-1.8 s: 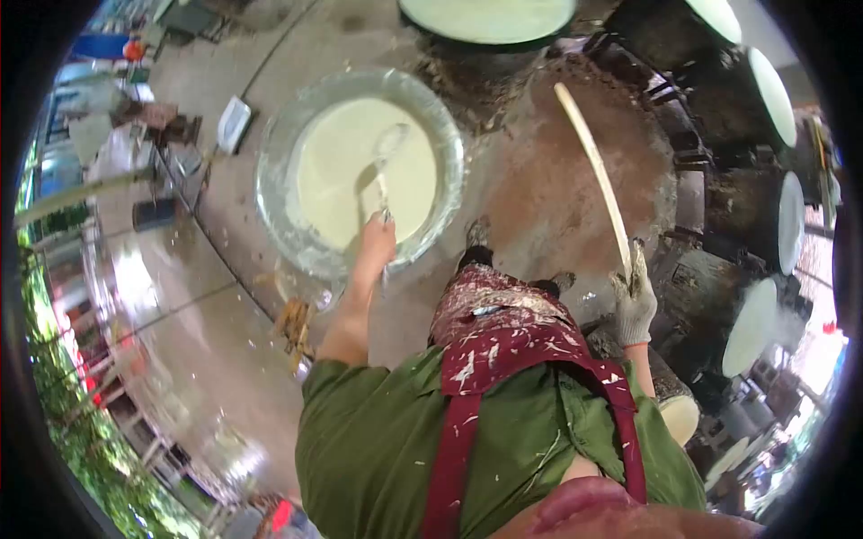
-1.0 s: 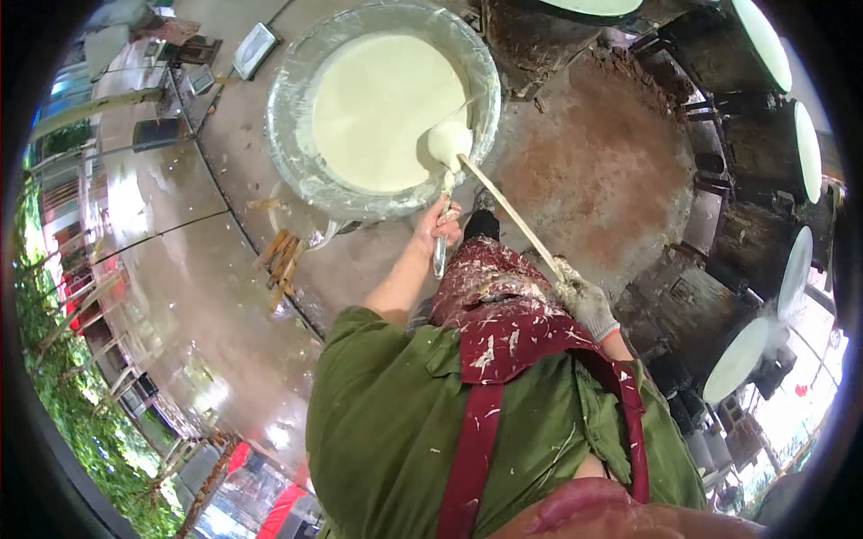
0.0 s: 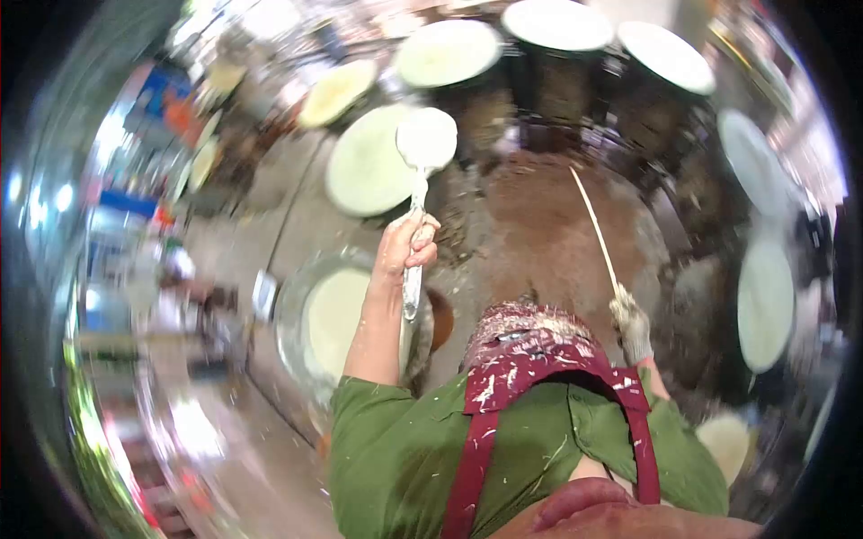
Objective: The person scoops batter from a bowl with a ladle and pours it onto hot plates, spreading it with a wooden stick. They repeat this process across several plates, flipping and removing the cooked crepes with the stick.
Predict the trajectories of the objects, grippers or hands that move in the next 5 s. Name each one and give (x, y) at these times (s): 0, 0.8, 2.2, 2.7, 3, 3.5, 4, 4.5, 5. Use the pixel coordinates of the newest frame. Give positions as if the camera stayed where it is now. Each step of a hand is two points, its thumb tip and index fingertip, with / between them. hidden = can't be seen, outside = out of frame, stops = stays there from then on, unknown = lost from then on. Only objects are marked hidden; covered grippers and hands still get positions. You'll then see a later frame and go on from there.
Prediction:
metal ladle: (419, 191) (780, 154) (733, 72) (722, 80) (721, 84) (716, 94) (730, 112) (723, 79) (699, 71)
long wooden spreading stick: (597, 232) (774, 270) (782, 177) (772, 154) (775, 160) (764, 151) (764, 153) (751, 123) (747, 170)
left hand: (416, 212)/(433, 228) (776, 153)/(778, 165) (731, 77)/(729, 82) (723, 89)/(721, 90) (722, 94)/(721, 95) (714, 100)/(710, 100) (720, 108)/(717, 104) (716, 86)/(713, 87) (690, 75)/(688, 76)
right hand: (621, 302)/(619, 289) (755, 322)/(752, 316) (774, 194)/(777, 199) (777, 186)/(775, 188) (786, 197)/(783, 196) (788, 195)/(782, 193) (791, 195)/(785, 198) (743, 128)/(738, 134) (737, 173)/(734, 178)

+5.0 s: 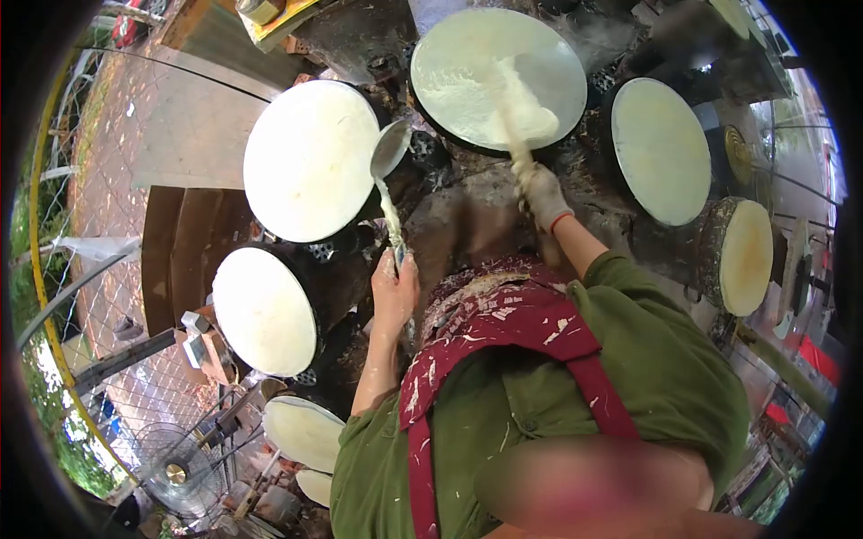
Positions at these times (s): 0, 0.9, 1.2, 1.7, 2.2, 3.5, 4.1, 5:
metal ladle: (390, 209) (514, 126) (510, 127) (536, 98) (526, 63) (477, 162) (333, 465) (362, 504)
long wooden spreading stick: (514, 135) (554, 120) (538, 24) (589, 97) (601, 120) (582, 108) (323, 263) (208, 325)
left hand: (410, 255)/(411, 257) (535, 176)/(533, 179) (533, 174)/(533, 181) (550, 134)/(548, 148) (529, 78)/(528, 84) (469, 194)/(495, 190) (348, 473)/(351, 465) (388, 513)/(376, 508)
right hand: (519, 169)/(519, 170) (589, 156)/(588, 143) (572, 54)/(577, 43) (615, 144)/(605, 137) (609, 171)/(606, 164) (600, 164)/(594, 156) (390, 259)/(368, 241) (235, 289)/(218, 283)

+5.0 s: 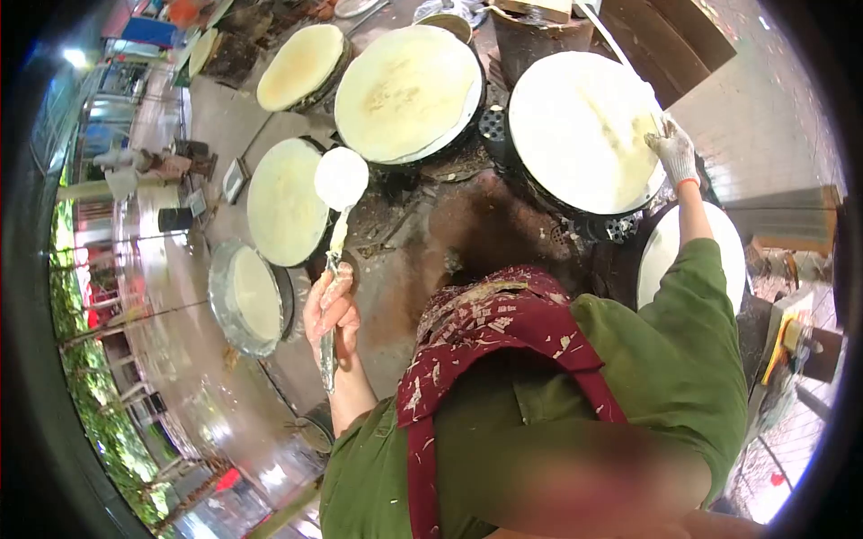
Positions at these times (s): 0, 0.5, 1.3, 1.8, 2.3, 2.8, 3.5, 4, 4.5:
metal ladle: (337, 236) (262, 254) (228, 261) (219, 275) (195, 286) (199, 287) (213, 313) (250, 292) (273, 315)
long wooden spreading stick: (623, 61) (415, 12) (459, 47) (454, 41) (339, 24) (239, 32) (235, 130) (251, 227) (275, 306)
large round thin crepe: (584, 131) (478, 99) (406, 96) (409, 96) (341, 78) (282, 25) (297, 65) stops
left hand: (319, 275)/(337, 272) (258, 282)/(268, 277) (223, 288)/(227, 279) (214, 301)/(216, 292) (197, 306)/(199, 298) (202, 305)/(201, 299) (213, 331)/(217, 322) (252, 309)/(254, 310) (274, 320)/(280, 327)
right hand: (649, 136)/(662, 115) (413, 20)/(423, 5) (453, 73)/(462, 65) (447, 61)/(454, 58) (271, 37)/(278, 26) (205, 42)/(206, 38) (260, 110)/(255, 104) (265, 267)/(266, 243) (291, 336)/(293, 314)

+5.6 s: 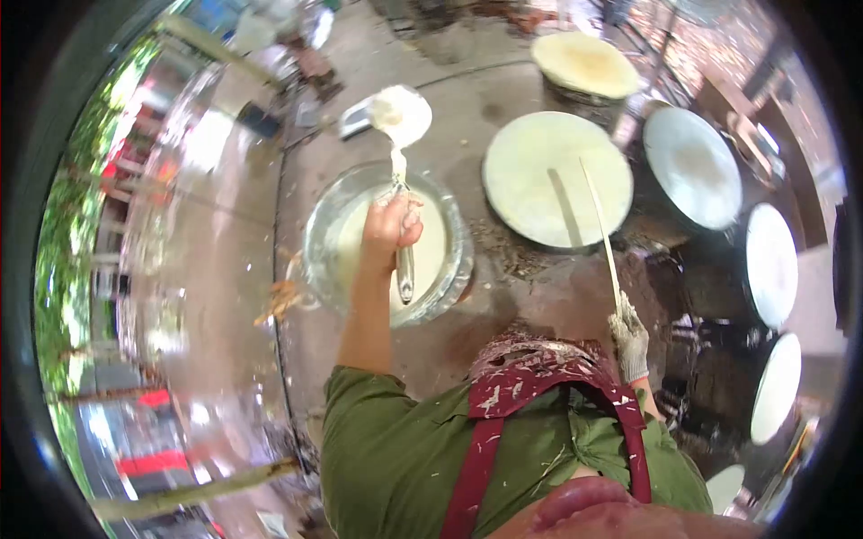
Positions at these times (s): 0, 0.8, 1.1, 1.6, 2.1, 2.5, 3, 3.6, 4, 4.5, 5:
metal ladle: (399, 168) (743, 151) (715, 139) (668, 125) (654, 131) (671, 147) (667, 166) (658, 142) (685, 214) (643, 147) (649, 173)
long wooden spreading stick: (603, 236) (755, 195) (743, 192) (729, 180) (715, 158) (706, 151) (707, 153) (707, 146) (727, 197) (662, 162) (684, 185)
left hand: (406, 191)/(420, 205) (744, 159)/(744, 172) (718, 161)/(710, 155) (671, 144)/(668, 150) (662, 152)/(660, 161) (680, 168)/(680, 178) (677, 189)/(679, 197) (659, 162)/(651, 161) (683, 233)/(675, 232) (646, 179)/(644, 186) (654, 203)/(654, 211)
right hand: (625, 317)/(624, 298) (757, 254)/(754, 244) (737, 231)/(743, 225) (731, 210)/(729, 208) (733, 194)/(726, 191) (737, 196)/(731, 196) (741, 186)/(734, 183) (741, 178)/(735, 182) (751, 224)/(745, 224) (661, 209)/(660, 208) (702, 236)/(700, 240)

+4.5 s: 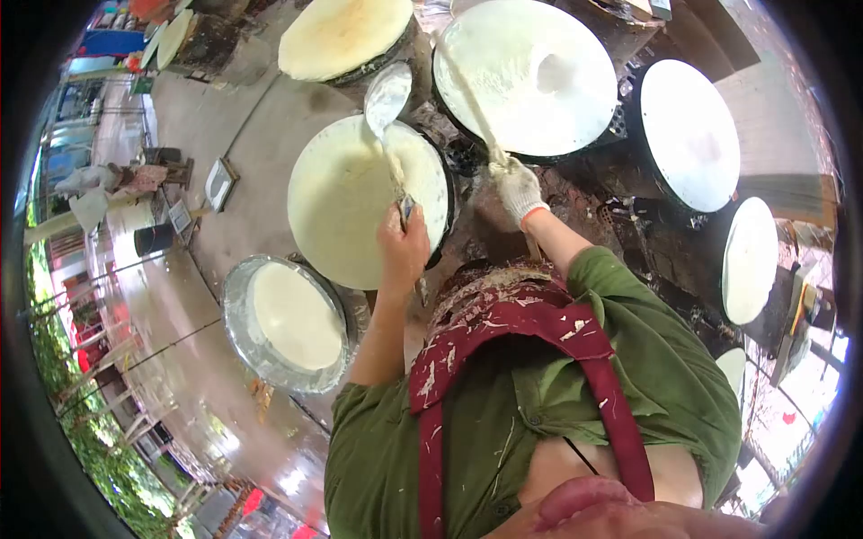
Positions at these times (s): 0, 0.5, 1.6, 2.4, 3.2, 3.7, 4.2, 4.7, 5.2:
metal ladle: (395, 164) (416, 197) (511, 188) (554, 53) (545, 117) (672, 52) (730, 144) (695, 76) (665, 76)
long wooden spreading stick: (472, 102) (513, 117) (572, 28) (624, 103) (561, 107) (651, 142) (736, 186) (731, 172) (721, 141)
left hand: (417, 207)/(418, 220) (441, 231)/(445, 243) (540, 225)/(542, 230) (561, 72)/(560, 83) (546, 115)/(551, 121) (669, 64)/(670, 84) (736, 164)/(726, 159) (693, 105)/(689, 111) (667, 107)/(664, 116)
right hand: (495, 166)/(496, 160) (567, 169)/(567, 172) (607, 63)/(615, 59) (653, 153)/(646, 155) (594, 188)/(579, 188) (665, 205)/(651, 197) (729, 230)/(731, 226) (722, 210)/(720, 208) (722, 188)/(717, 185)

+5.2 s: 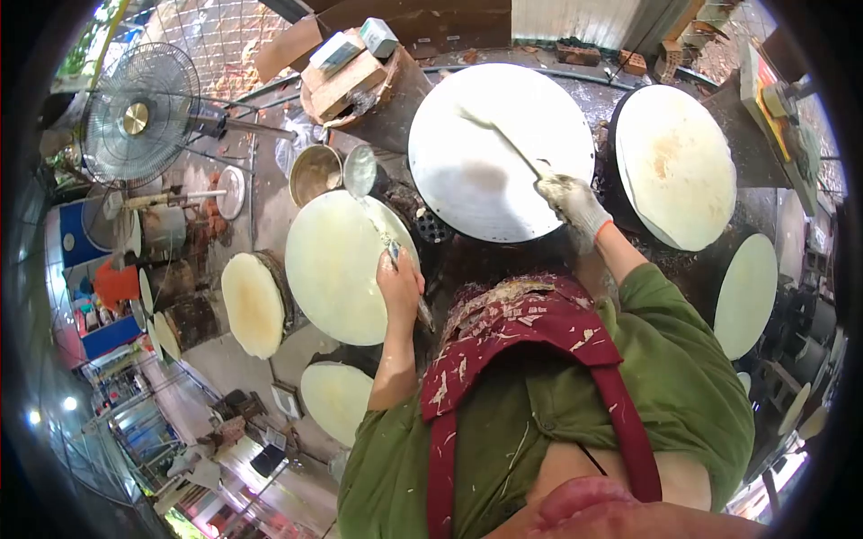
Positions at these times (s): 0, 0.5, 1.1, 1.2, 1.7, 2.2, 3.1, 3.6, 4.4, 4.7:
metal ladle: (378, 225) (407, 235) (417, 191) (424, 208) (478, 272) (401, 285) (481, 279) (485, 267) (506, 260) (496, 212)
long wooden spreading stick: (510, 143) (488, 152) (486, 126) (485, 149) (534, 193) (522, 194) (568, 164) (528, 75) (590, 183) (592, 184)
left hand: (403, 250)/(408, 260) (434, 265)/(437, 273) (430, 222)/(420, 227) (436, 243)/(427, 247) (476, 308)/(470, 302) (416, 327)/(416, 328) (505, 318)/(506, 319) (510, 311)/(507, 314) (524, 293)/(525, 301) (509, 240)/(507, 251)
right hand: (550, 192)/(546, 190) (566, 147)/(562, 159) (557, 124)/(550, 129) (561, 157)/(556, 155) (571, 256)/(560, 256) (528, 245)/(528, 243) (594, 202)/(598, 202) (564, 110)/(567, 95) (609, 211)/(601, 217) (609, 212)/(604, 210)

